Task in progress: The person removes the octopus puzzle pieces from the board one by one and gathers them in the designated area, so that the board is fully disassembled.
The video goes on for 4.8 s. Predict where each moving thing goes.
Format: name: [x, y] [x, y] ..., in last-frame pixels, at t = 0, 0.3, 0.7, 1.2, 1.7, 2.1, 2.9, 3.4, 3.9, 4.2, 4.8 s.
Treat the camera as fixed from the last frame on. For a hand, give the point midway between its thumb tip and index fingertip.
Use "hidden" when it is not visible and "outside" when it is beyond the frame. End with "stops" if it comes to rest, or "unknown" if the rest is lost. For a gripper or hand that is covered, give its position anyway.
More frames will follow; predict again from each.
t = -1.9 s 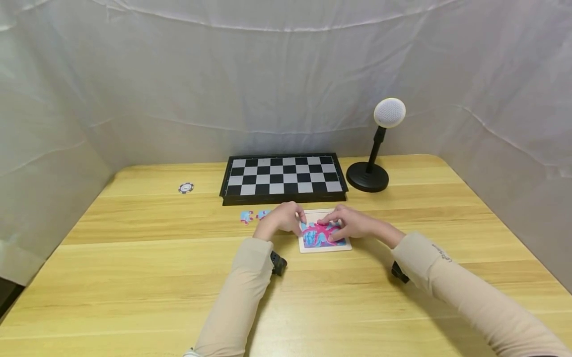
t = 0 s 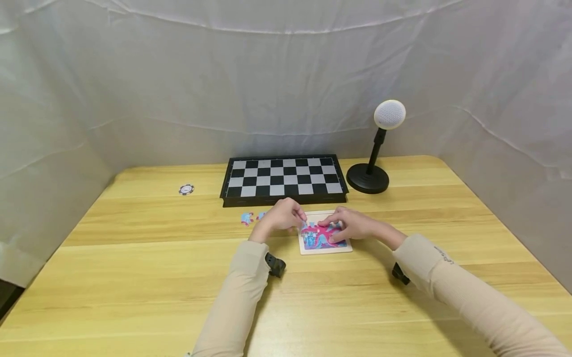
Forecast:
blue jigsaw piece with pink tentacles: [308, 228] [305, 228] [296, 227] [277, 226] [258, 227] [250, 232] stops
left hand: [305, 224] [301, 221] [293, 220] [273, 220] [255, 221] [245, 227] [242, 227] [245, 222] [262, 217] [273, 217] [296, 218]

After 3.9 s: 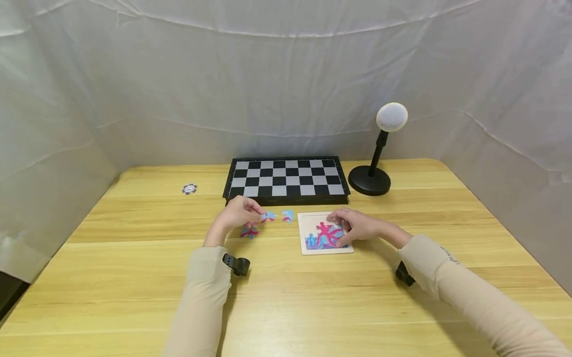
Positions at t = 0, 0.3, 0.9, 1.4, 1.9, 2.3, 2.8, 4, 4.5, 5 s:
left hand: [265, 217] [275, 217] [298, 218] [315, 219] [320, 224] [323, 228] [323, 228] [324, 225] stops

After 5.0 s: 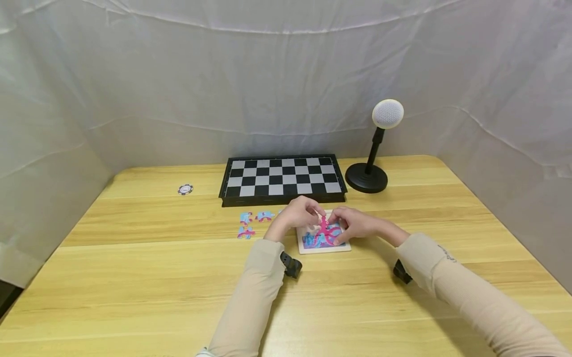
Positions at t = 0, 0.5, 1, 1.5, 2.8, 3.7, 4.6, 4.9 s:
mostly pink jigsaw piece: [324, 226] [324, 225] [322, 224] [312, 223] [270, 228] [263, 233] stops
left hand: [323, 219] [324, 221] [322, 219] [313, 217] [271, 220] [264, 224] [276, 218] [286, 217]

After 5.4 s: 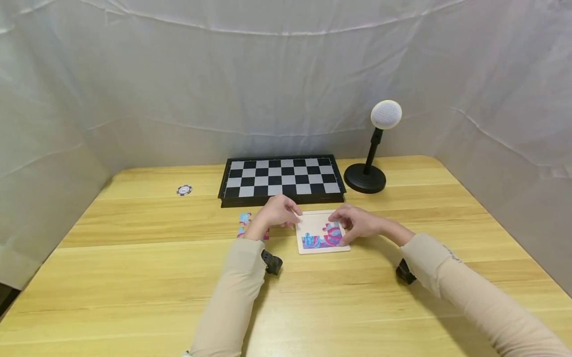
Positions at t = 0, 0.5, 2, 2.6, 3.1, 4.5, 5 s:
left hand: [302, 218] [319, 222] [326, 229] [328, 226] [329, 225] [329, 223] [321, 220]

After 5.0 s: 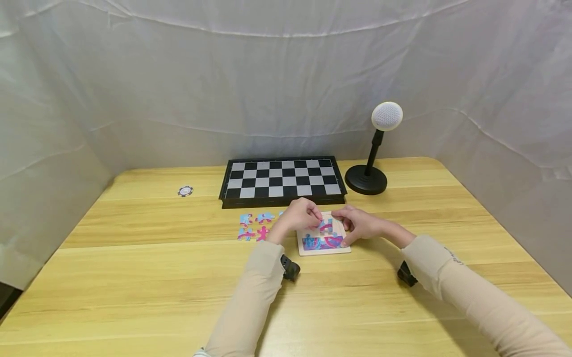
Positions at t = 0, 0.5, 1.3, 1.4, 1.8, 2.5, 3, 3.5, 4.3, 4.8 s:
blue jigsaw piece with pink arc: [325, 226] [312, 224] [292, 224] [290, 225] [285, 229] [285, 236] stops
left hand: [322, 222] [309, 219] [290, 220] [288, 221] [282, 226] [283, 227] [295, 226] [306, 228] [309, 238] [309, 236]
right hand: [337, 228] [336, 230] [335, 233] [335, 233] [335, 233] [334, 235] [335, 240] stops

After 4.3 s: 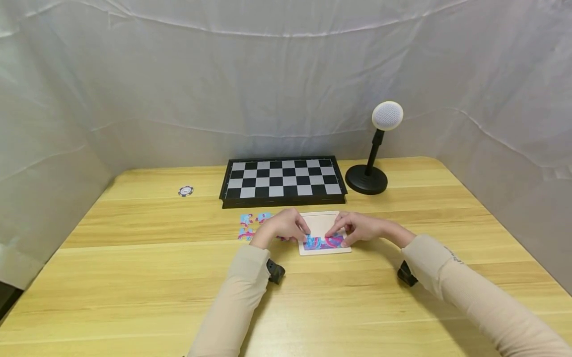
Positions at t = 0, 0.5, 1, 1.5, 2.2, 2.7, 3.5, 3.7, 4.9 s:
blue and purple corner jigsaw piece: [310, 244] [310, 244] [311, 243] [310, 241] [310, 240] [296, 236] [264, 235] [254, 237] [241, 253]
left hand: [309, 238] [310, 236] [310, 234] [311, 233] [311, 231] [297, 226] [264, 224] [254, 227] [240, 240]

